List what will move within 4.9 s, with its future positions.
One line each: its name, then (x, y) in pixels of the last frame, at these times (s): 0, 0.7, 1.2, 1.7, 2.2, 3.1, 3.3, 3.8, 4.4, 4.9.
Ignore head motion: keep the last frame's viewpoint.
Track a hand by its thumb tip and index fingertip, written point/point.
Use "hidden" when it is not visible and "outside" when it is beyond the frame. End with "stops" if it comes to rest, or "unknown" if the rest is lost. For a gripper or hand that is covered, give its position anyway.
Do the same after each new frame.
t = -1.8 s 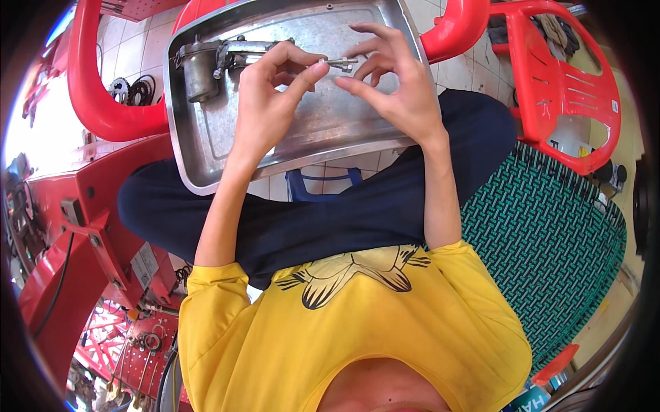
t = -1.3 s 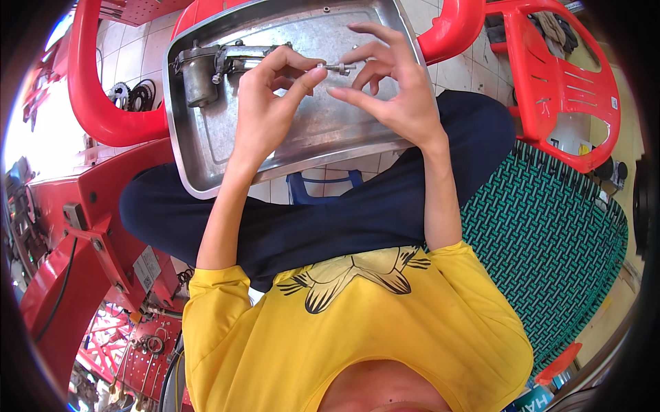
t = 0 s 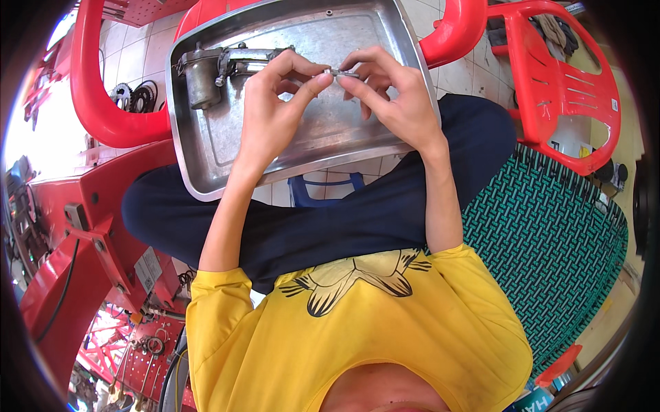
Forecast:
left hand: (328, 79)/(321, 75) (325, 78)/(323, 71) (325, 79)/(326, 72) (329, 81)/(327, 74) (336, 82)/(333, 71) (328, 76)/(328, 87) (332, 74)/(329, 90) (332, 80)/(325, 87) (327, 83)/(318, 76) (328, 83)/(322, 75)
right hand: (338, 92)/(344, 67) (335, 100)/(340, 67) (330, 117)/(332, 84) (333, 103)/(339, 80) (344, 80)/(344, 72) (344, 77)/(348, 66) (345, 78)/(352, 65) (342, 80)/(347, 70) (360, 64)/(348, 74) (367, 63)/(352, 75)

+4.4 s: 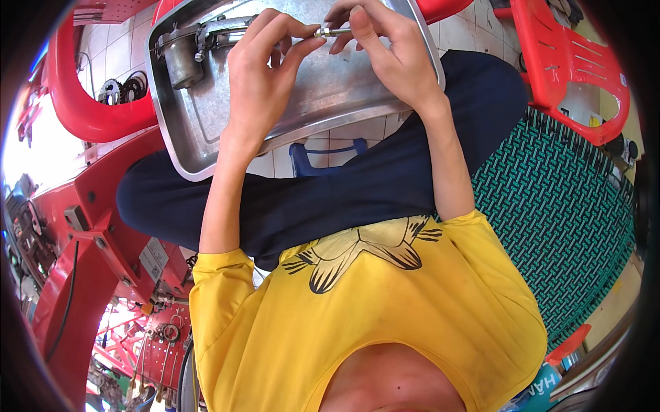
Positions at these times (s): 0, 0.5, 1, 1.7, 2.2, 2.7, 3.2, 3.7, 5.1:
silver bolt with nut: (335, 32) (340, 31) (337, 35) (336, 43) (327, 39) (335, 44) (353, 32) stops
left hand: (314, 42)/(303, 36) (314, 42)/(307, 34) (323, 44)/(310, 38) (321, 50)/(308, 48) (322, 45)/(308, 44) (325, 51)/(316, 48) (295, 22)/(272, 14) (283, 18)/(263, 16) (276, 9)/(261, 11)
right hand: (345, 15)/(335, 30) (352, 13)/(340, 31) (348, 17)/(334, 36) (340, 26)/(343, 22) (330, 36)/(331, 32) (332, 33)/(334, 43) (359, 33)/(364, 24) (355, 45)/(363, 35) outside

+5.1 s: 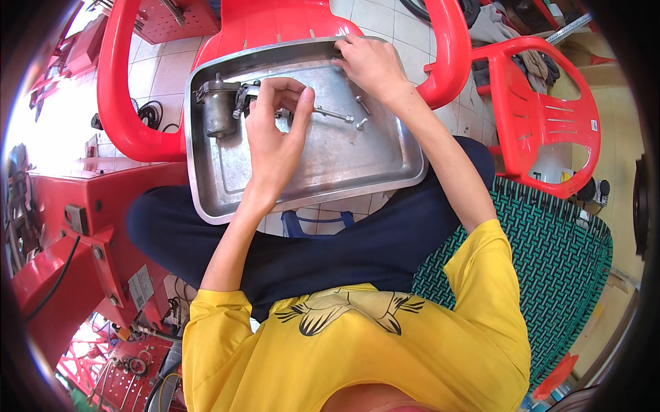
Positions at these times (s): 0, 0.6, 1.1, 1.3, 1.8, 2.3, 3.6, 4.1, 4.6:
silver bolt with nut: (361, 124) (361, 124) (361, 124) (361, 124) (361, 124) (366, 110) (338, 94) (336, 93) (337, 99)
left hand: (311, 93)/(299, 92) (296, 83)/(284, 83) (286, 79)/(276, 79) (291, 85)/(281, 84) (354, 127)/(348, 107) (362, 114)/(357, 104) (328, 97)/(318, 104) stops
right hand: (337, 63)/(341, 49) (341, 66)/(352, 60) (343, 85)/(346, 75) (341, 86)/(345, 77) (351, 90)/(349, 81) (365, 83)/(358, 74) (345, 101)/(341, 81) (346, 97)/(343, 88) (340, 100)/(340, 95)

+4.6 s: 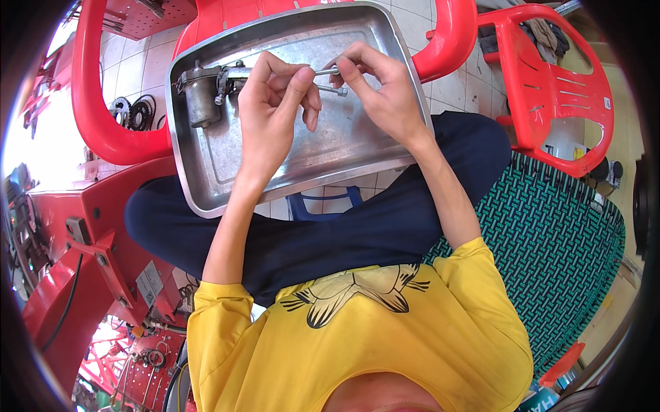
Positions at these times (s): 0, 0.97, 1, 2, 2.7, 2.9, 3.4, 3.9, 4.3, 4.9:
right hand: (330, 73)/(331, 68) (326, 72)/(336, 66) (327, 73)/(337, 67) (334, 74)/(335, 53) (333, 66)/(338, 82) (354, 55)/(338, 79) (336, 72)/(342, 57) (333, 83)/(341, 64) (336, 80)/(345, 72) (337, 89)/(339, 71)

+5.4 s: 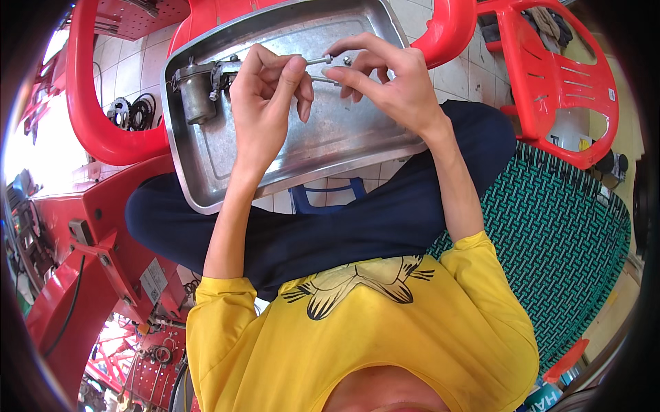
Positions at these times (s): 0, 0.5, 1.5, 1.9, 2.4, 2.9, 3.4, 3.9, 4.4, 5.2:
left hand: (302, 60)/(290, 74) (312, 64)/(301, 75) (308, 60)/(317, 92) (308, 59)/(308, 80) (300, 57)/(304, 79) (300, 56)/(303, 76) (300, 57)/(304, 77) stops
right hand: (333, 79)/(330, 53) (328, 77)/(328, 59) (335, 69)/(333, 56) (329, 79)/(333, 70) (325, 84)/(325, 66) (319, 87)/(322, 65) (318, 91)/(324, 66) (320, 105)/(317, 81) (320, 89)/(322, 70) (326, 77)/(326, 69)

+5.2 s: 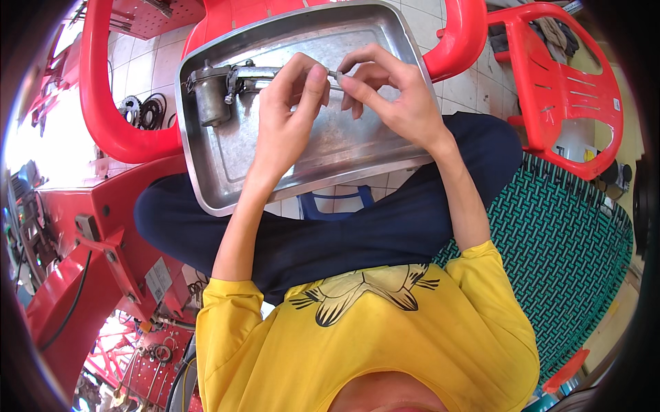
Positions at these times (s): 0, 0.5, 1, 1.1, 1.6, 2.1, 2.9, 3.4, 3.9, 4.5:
silver bolt with nut: (336, 75) (344, 66) (338, 67) (339, 68) (341, 66) (346, 66) (351, 69) (352, 71) stops
left hand: (322, 68)/(322, 88) (336, 78)/(326, 74) (330, 71)/(334, 85) (331, 74)/(335, 83) (335, 75)/(335, 72) (333, 75)/(332, 73) (336, 77)/(336, 72) (336, 78)/(336, 74) (339, 81)/(339, 75) (338, 82)/(339, 80)
right hand: (342, 86)/(341, 78) (349, 68)/(347, 64) (347, 71)/(344, 67) (348, 70)/(345, 66) (354, 62)/(346, 75) (376, 50)/(345, 65) (371, 52)/(349, 70) stops

